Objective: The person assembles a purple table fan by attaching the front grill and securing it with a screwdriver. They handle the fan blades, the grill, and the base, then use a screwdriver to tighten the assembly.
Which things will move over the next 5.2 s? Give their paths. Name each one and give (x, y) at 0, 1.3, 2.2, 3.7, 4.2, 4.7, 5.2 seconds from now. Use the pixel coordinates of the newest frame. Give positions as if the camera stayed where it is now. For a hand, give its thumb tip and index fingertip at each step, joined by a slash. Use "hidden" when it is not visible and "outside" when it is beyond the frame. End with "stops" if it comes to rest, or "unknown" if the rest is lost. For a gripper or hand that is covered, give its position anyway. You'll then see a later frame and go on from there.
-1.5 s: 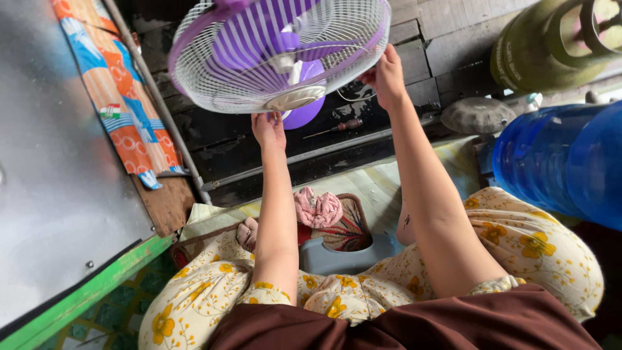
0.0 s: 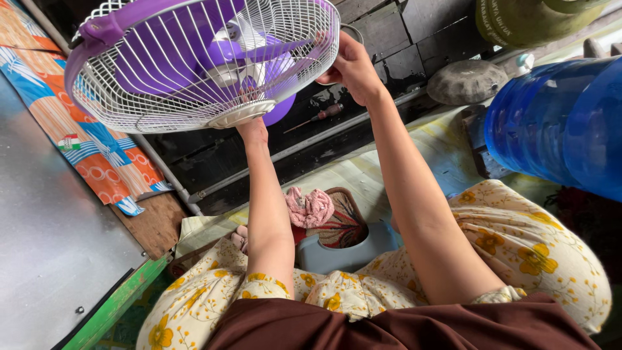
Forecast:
white wire front fan grill: (214, 74) (226, 80) (220, 89) (223, 96) (233, 85) (230, 79) (232, 85)
purple table fan: (228, 70) (233, 76) (229, 85) (220, 89) (233, 81) (228, 75) (226, 82)
left hand: (247, 98)/(240, 89) (238, 108)/(234, 99) (244, 109)/(254, 101) (238, 112)/(254, 103) (243, 115)/(255, 107) (220, 123)/(232, 108) (143, 124)/(138, 108)
right hand: (325, 48)/(316, 39) (327, 59)/(322, 46) (320, 75)/(313, 67) (313, 93)/(308, 72) (329, 83)/(335, 50) (307, 107)/(328, 72) (313, 98)/(335, 65)

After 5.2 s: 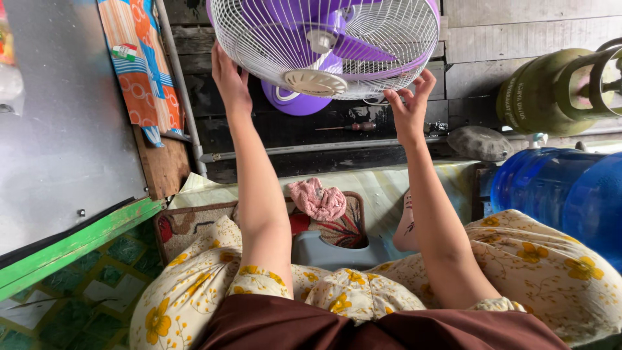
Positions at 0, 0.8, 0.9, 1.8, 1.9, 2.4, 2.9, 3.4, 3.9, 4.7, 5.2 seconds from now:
white wire front fan grill: (321, 49) (330, 43) (326, 42) (322, 47) (318, 45) (278, 43) (267, 47) (266, 52) (262, 52) (258, 65) (276, 65)
purple table fan: (317, 44) (319, 41) (320, 40) (318, 45) (314, 46) (294, 47) (281, 47) (280, 50) (278, 52) (281, 62) (291, 63)
left hand: (220, 50)/(218, 35) (226, 59)/(223, 40) (224, 61)/(216, 37) (246, 77)/(235, 68) (299, 96)/(292, 90) (318, 83)/(316, 74) (317, 84)/(314, 71) (317, 80)/(315, 71) (319, 82)/(319, 74) (320, 95)/(315, 83) (317, 96)/(315, 89)
right hand: (384, 88)/(416, 67) (417, 66)/(421, 48) (422, 60)/(423, 44) (419, 48)/(424, 37) (417, 51)/(422, 40) (408, 52)/(419, 39) (402, 53)/(419, 28) (403, 59)/(415, 37) (382, 77)/(391, 60) (370, 94)/(367, 81) (369, 93)/(375, 79)

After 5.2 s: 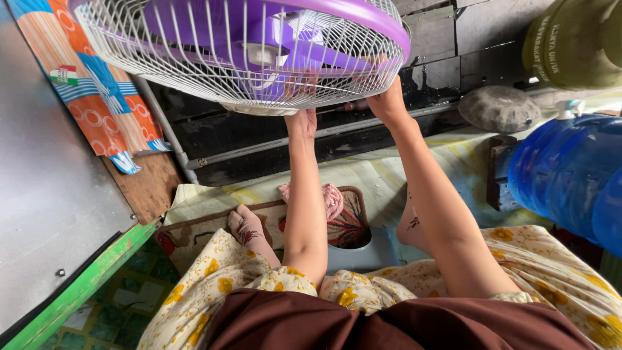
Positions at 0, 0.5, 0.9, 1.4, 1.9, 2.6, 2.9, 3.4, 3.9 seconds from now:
white wire front fan grill: (245, 60) (228, 57) (217, 61) (221, 65) (225, 66) (269, 53) (271, 44) (287, 91) (357, 135)
purple table fan: (264, 51) (254, 48) (245, 49) (245, 51) (246, 53) (275, 42) (279, 33) stops
left hand: (301, 85)/(299, 75) (265, 112)/(290, 74) (259, 108)/(285, 81) (263, 114)/(284, 83) (269, 114)/(288, 84) (282, 107)/(276, 87) (284, 107)/(262, 88) (225, 122)/(236, 128) (248, 86)/(246, 80)
right hand: (359, 80)/(363, 64) (337, 90)/(344, 71) (323, 87)/(330, 73) (317, 93)/(329, 73) (316, 94)/(315, 85) (372, 114)/(391, 66) (375, 94)/(396, 61) (393, 96)/(405, 67) (466, 101)/(462, 118)

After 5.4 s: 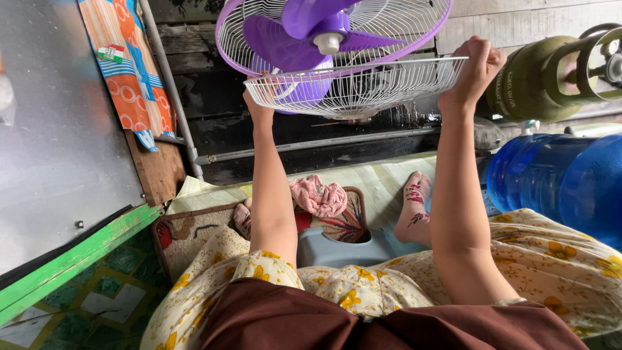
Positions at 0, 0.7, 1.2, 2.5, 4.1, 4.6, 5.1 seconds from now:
white wire front fan grill: (355, 87) (348, 87) (345, 86) (333, 54) (334, 51) (333, 47) (325, 120)
purple table fan: (323, 47) (324, 49) (323, 47) (321, 49) (320, 46) (307, 44) (307, 44)
left hand: (267, 74)/(269, 72) (265, 77)/(263, 71) (266, 79)/(262, 70) (222, 53)/(213, 33) (226, 21)/(223, 1) unknown
right hand: (477, 40)/(470, 68) (471, 30)/(465, 58) (468, 39)/(463, 69) outside/(460, 37) outside/(456, 32) outside/(440, 26) (436, 11)/(444, 9)

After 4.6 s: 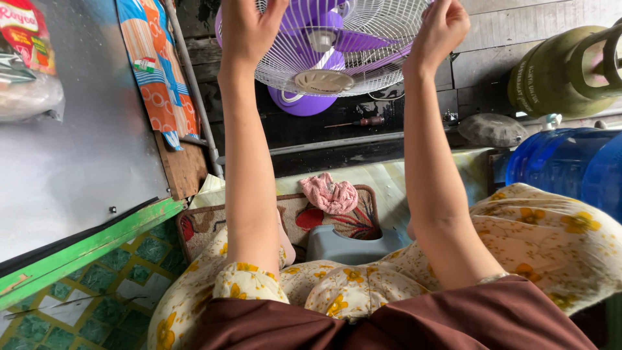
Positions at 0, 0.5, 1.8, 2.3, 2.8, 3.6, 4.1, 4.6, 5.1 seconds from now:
white wire front fan grill: (330, 47) (323, 115) (290, 137) (293, 89) (301, 55) (299, 44) stops
purple table fan: (319, 44) (319, 44) (319, 44) (319, 44) (319, 44) (299, 44) stops
right hand: outside/(433, 23) (427, 8)/(437, 6) (350, 148)/(366, 108) (368, 103)/(399, 76) (370, 88)/(405, 63) (367, 81)/(410, 46) (365, 81)/(414, 39) (397, 67)/(394, 43) (399, 79)/(404, 44)

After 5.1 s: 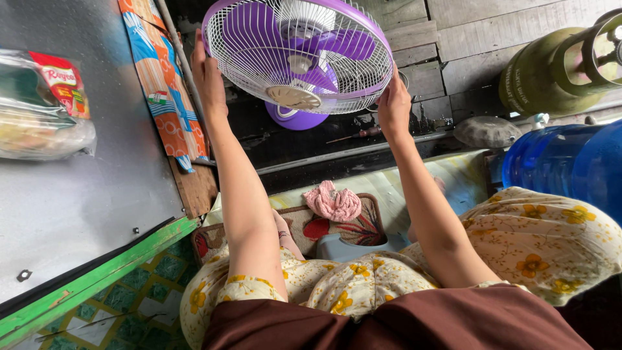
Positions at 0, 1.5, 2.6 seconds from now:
white wire front fan grill: (297, 62) (310, 65) (297, 61)
purple table fan: (299, 64) (313, 60) (307, 63)
left hand: (213, 59)/(199, 33) (343, 19)/(339, 4) (326, 84)/(371, 28)
right hand: (390, 90)/(392, 58) (381, 85)/(385, 75) (381, 84)/(385, 73)

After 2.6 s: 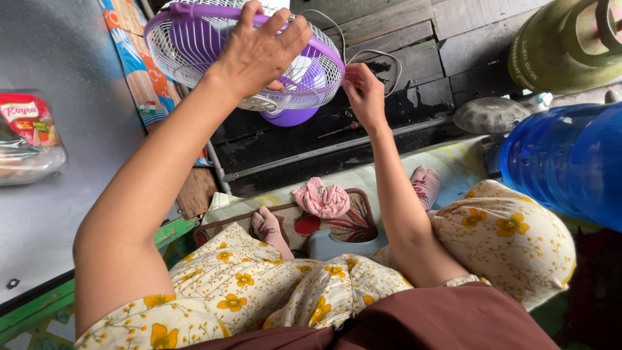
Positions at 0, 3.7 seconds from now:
white wire front fan grill: (243, 68) (290, 72)
purple table fan: (262, 66) (281, 67)
right hand: (342, 80)/(344, 68) (294, 103)/(293, 100)

